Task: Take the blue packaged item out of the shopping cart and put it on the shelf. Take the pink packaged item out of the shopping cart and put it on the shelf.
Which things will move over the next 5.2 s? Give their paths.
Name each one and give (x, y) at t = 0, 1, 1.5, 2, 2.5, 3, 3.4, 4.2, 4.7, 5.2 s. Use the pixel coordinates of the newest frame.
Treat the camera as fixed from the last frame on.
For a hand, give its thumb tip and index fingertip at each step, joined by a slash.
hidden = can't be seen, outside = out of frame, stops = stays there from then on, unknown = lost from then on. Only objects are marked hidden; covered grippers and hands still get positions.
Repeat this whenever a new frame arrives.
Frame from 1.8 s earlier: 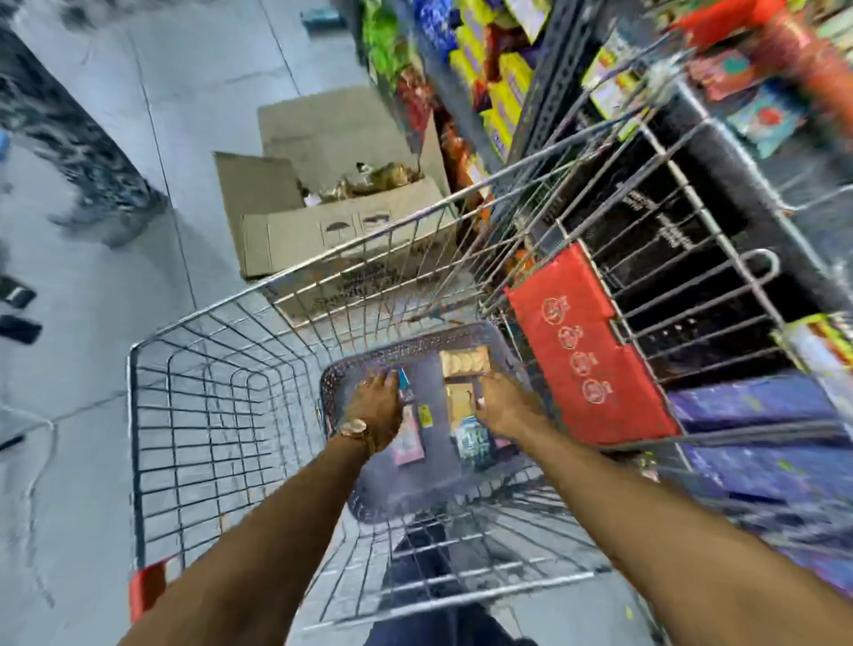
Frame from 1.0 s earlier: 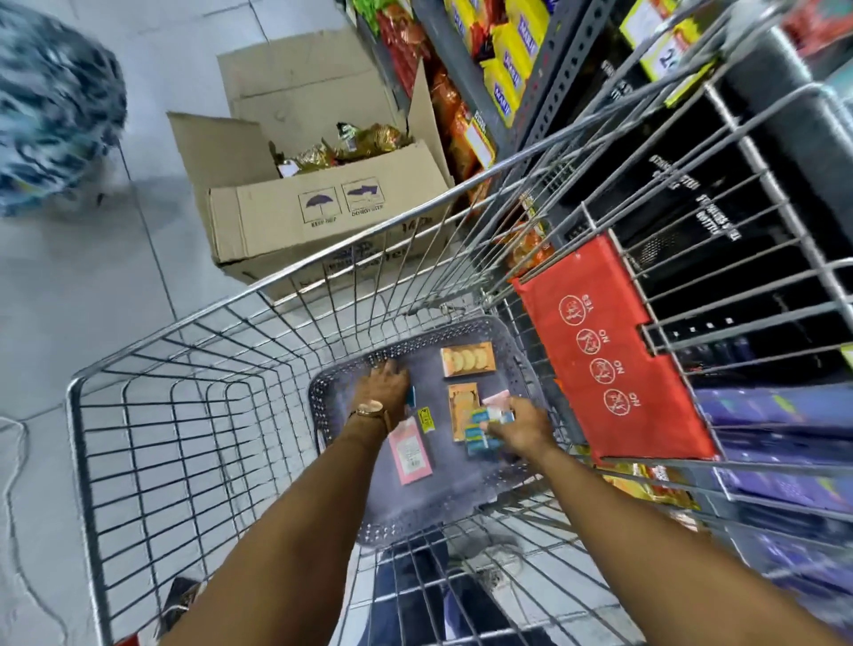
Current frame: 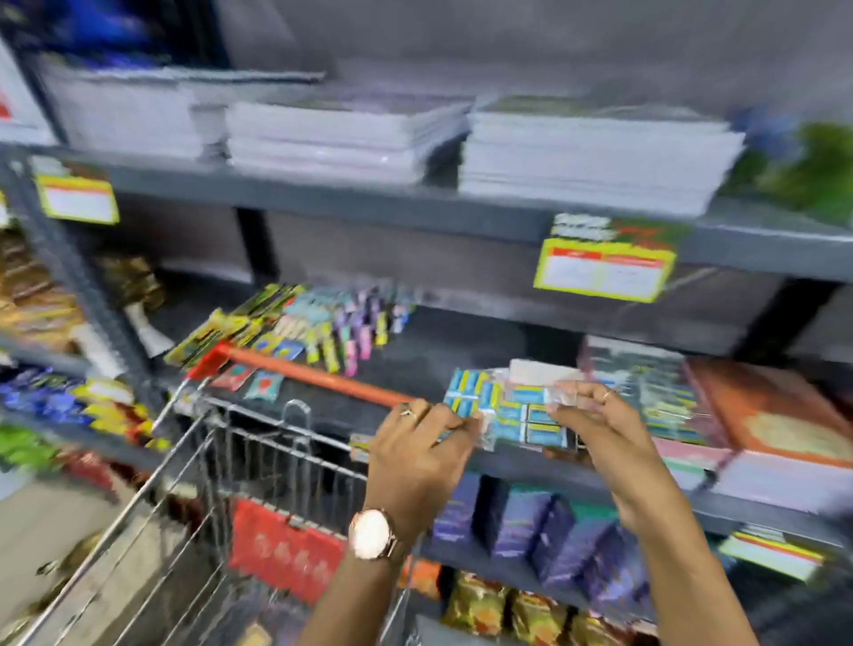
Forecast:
blue striped packet: (472, 397) (612, 384) (609, 390) (609, 391) hidden hidden hidden hidden hidden (615, 403)
blue striped packet: (530, 417) (673, 409) (672, 409) (661, 402) hidden hidden hidden hidden hidden (673, 427)
pink packet: outside outside outside outside outside outside outside outside (295, 458) (510, 407)
pink packet: outside outside outside outside outside outside outside (280, 586) (364, 447) (548, 409)
left hand: (473, 418)/(472, 426) (626, 410)/(624, 413) (634, 423)/(636, 408) (610, 417)/(610, 385) (291, 521)/(271, 489) outside outside outside (279, 463)/(302, 456) (507, 423)/(503, 394)
right hand: (548, 409)/(550, 396) (697, 438)/(686, 427) (690, 434)/(683, 449) (639, 410)/(663, 393) (311, 503)/(322, 470) outside outside (275, 597)/(257, 560) (356, 439)/(357, 433) (544, 415)/(560, 388)

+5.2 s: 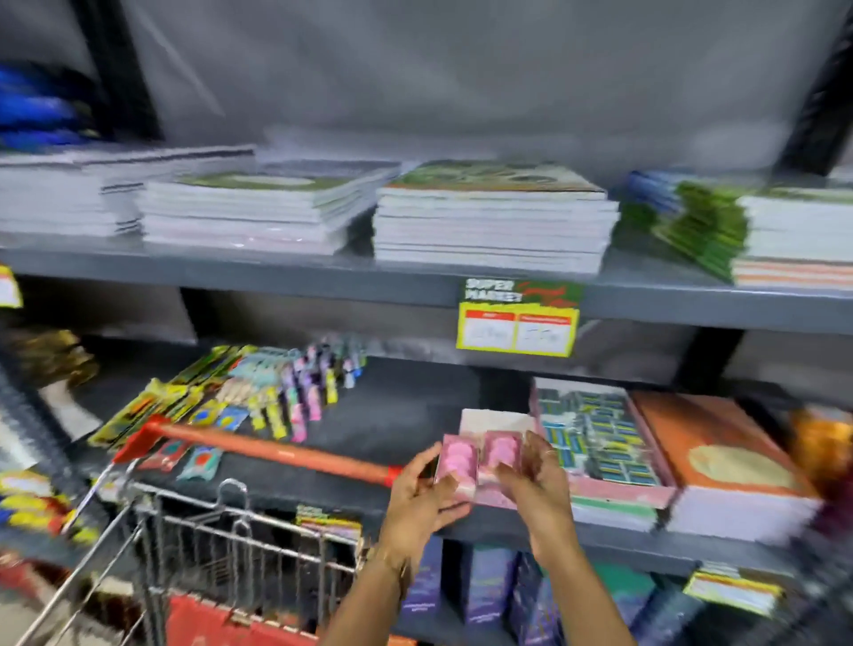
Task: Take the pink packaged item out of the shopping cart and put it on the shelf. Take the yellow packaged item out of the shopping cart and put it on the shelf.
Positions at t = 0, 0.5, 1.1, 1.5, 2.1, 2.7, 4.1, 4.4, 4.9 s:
pink packet: (457, 466) (481, 445) (460, 460) (446, 469) hidden hidden hidden hidden hidden
yellow biscuit-pattern packet: outside outside outside outside outside outside (438, 437) (477, 433) (480, 432)
yellow biscuit-pattern packet: outside outside outside outside outside outside (482, 438) (513, 438) (516, 432)
left hand: (455, 484)/(450, 453) (469, 463)/(479, 443) (407, 449)/(414, 411) (204, 598)/(199, 571) outside outside (456, 459)/(446, 422) (496, 454)/(514, 430) (465, 450)/(471, 422)
right hand: (491, 471)/(504, 441) (524, 460)/(519, 451) (440, 455)/(432, 433) (234, 578)/(229, 570) outside outside (486, 442)/(484, 421) (503, 463)/(497, 459) (520, 452)/(519, 445)

